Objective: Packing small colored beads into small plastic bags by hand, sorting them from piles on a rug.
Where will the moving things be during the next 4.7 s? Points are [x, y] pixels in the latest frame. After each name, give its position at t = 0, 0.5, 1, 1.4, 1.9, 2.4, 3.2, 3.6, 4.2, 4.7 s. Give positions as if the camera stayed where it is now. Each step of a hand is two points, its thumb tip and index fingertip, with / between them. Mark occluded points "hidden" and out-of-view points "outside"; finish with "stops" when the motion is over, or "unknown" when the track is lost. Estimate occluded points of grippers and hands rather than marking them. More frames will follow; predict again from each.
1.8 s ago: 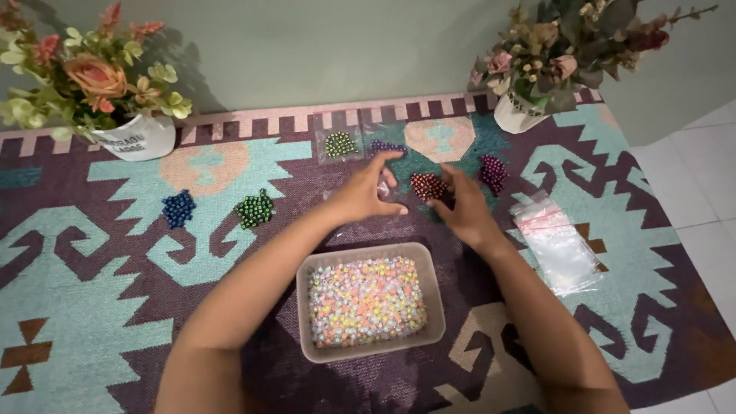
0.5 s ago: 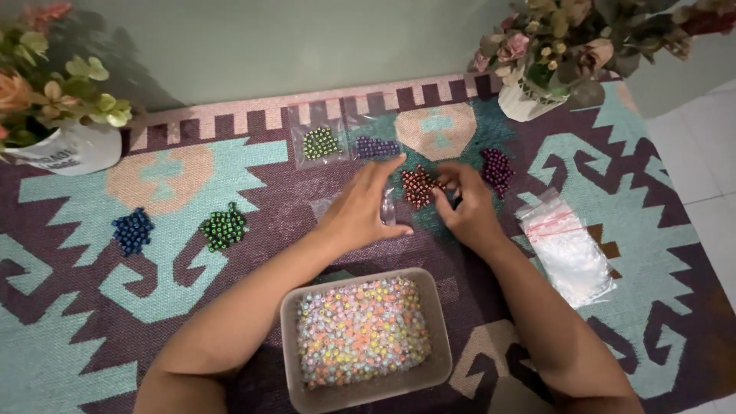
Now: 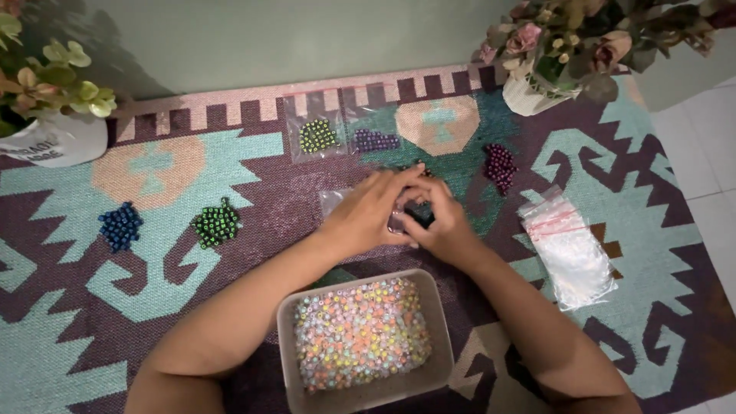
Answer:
small clear zip bag: [362, 209] [366, 208] [376, 203] [381, 201] stops
left hand: [411, 247]/[421, 169] [406, 244]/[411, 155] [393, 245]/[397, 151] [397, 232]/[402, 155] [397, 234]/[404, 160] [398, 232]/[405, 163] [395, 225]/[393, 151] [396, 225]/[396, 156] stops
right hand: [396, 214]/[405, 183] [416, 194]/[435, 164] [415, 201]/[431, 159] [419, 193]/[425, 167] [418, 195]/[424, 173] [416, 195]/[423, 179] [409, 198]/[406, 168] [416, 186]/[412, 173] [433, 217]/[428, 179] [424, 192]/[421, 186]

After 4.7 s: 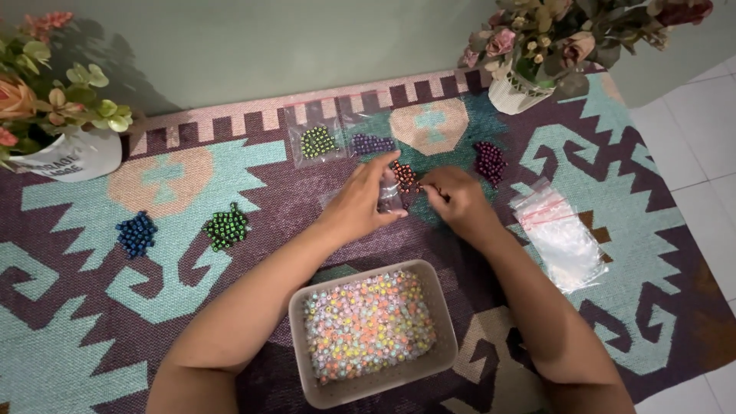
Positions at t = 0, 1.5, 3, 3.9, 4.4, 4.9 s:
small clear zip bag: [381, 197] [377, 192] [374, 193] [369, 186] [376, 194] [377, 192]
bunch of copper beads: [408, 178] [403, 184] hidden [418, 196] stops
left hand: [397, 221]/[395, 157] [388, 210]/[385, 150] [379, 209]/[384, 147] [385, 193]/[372, 143] [387, 207]/[387, 152] [388, 209]/[386, 153]
right hand: [420, 189]/[417, 183] [400, 187]/[397, 177] [391, 191]/[393, 187] [401, 207]/[394, 183] [403, 193]/[403, 188] [405, 192]/[399, 175]

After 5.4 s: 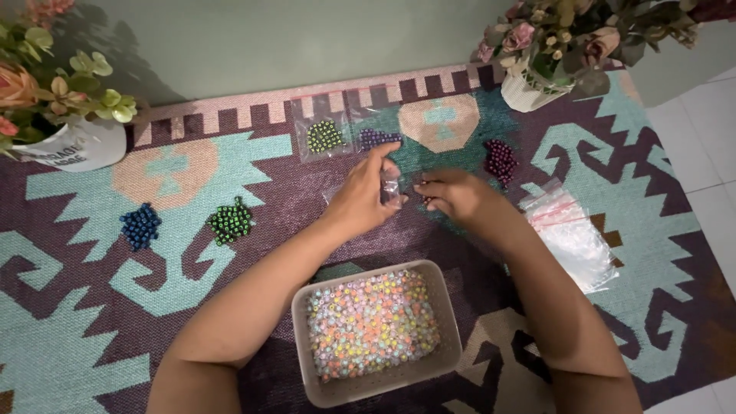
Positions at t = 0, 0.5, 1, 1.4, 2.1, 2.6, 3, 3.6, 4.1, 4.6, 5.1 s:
bunch of copper beads: [424, 193] [421, 191] [419, 187] [409, 190] [427, 195] [427, 195] [427, 195] [427, 195] [427, 195] [417, 199] [405, 191]
right hand: [427, 208]/[419, 195] [421, 184]/[414, 177] [420, 204]/[411, 165] [412, 197]/[408, 188] [425, 169]/[415, 158] [406, 188]/[400, 186] [423, 211]/[418, 201] [417, 204]/[420, 199] [446, 226]/[440, 185] [416, 211]/[413, 195] [403, 190]/[404, 176]

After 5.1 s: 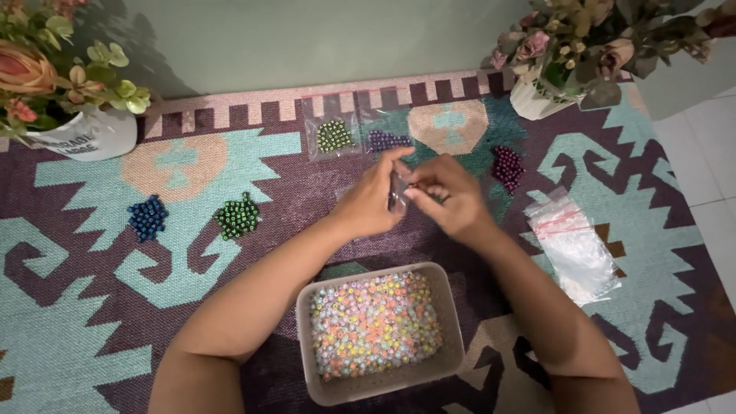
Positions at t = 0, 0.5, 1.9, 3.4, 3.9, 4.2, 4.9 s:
small clear zip bag: [391, 191] [389, 188] [363, 167] [385, 179] [389, 186] [395, 184] [411, 176]
bunch of copper beads: [423, 190] hidden hidden hidden [401, 197] [404, 198] [410, 199]
left hand: [396, 205]/[409, 152] [401, 202]/[405, 149] [384, 165]/[370, 125] [401, 191]/[398, 141] [405, 203]/[403, 149] [411, 202]/[410, 147] [407, 216]/[421, 166]
right hand: [411, 191]/[413, 177] [419, 181]/[418, 176] [413, 124]/[405, 120] [457, 233]/[453, 210] [411, 192]/[412, 183] [410, 196]/[406, 193] [438, 148]/[443, 128]

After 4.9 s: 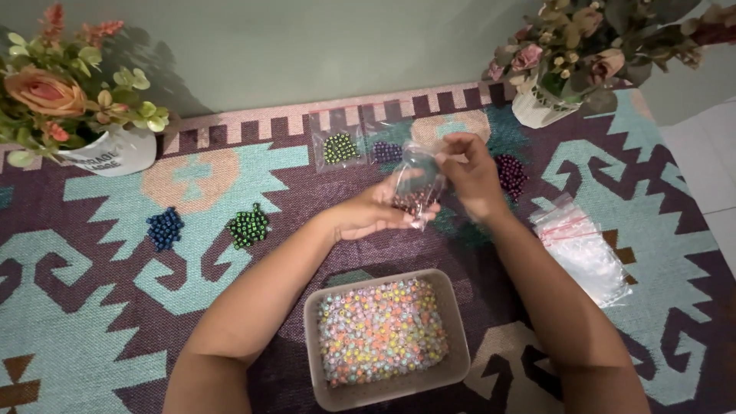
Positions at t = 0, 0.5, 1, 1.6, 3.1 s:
small clear zip bag: [416, 184] [413, 176] [409, 173] [413, 177] [390, 202]
bunch of copper beads: [409, 202] [410, 195] [408, 196] [409, 195] [382, 212]
left hand: [412, 222]/[425, 174] [414, 205]/[426, 189] [408, 185]/[421, 188] [409, 198]/[408, 179] [359, 203]/[368, 180]
right hand: [442, 156]/[447, 137] [434, 168]/[434, 149] [431, 169]/[426, 163] [433, 168]/[433, 159] [416, 211]/[424, 212]

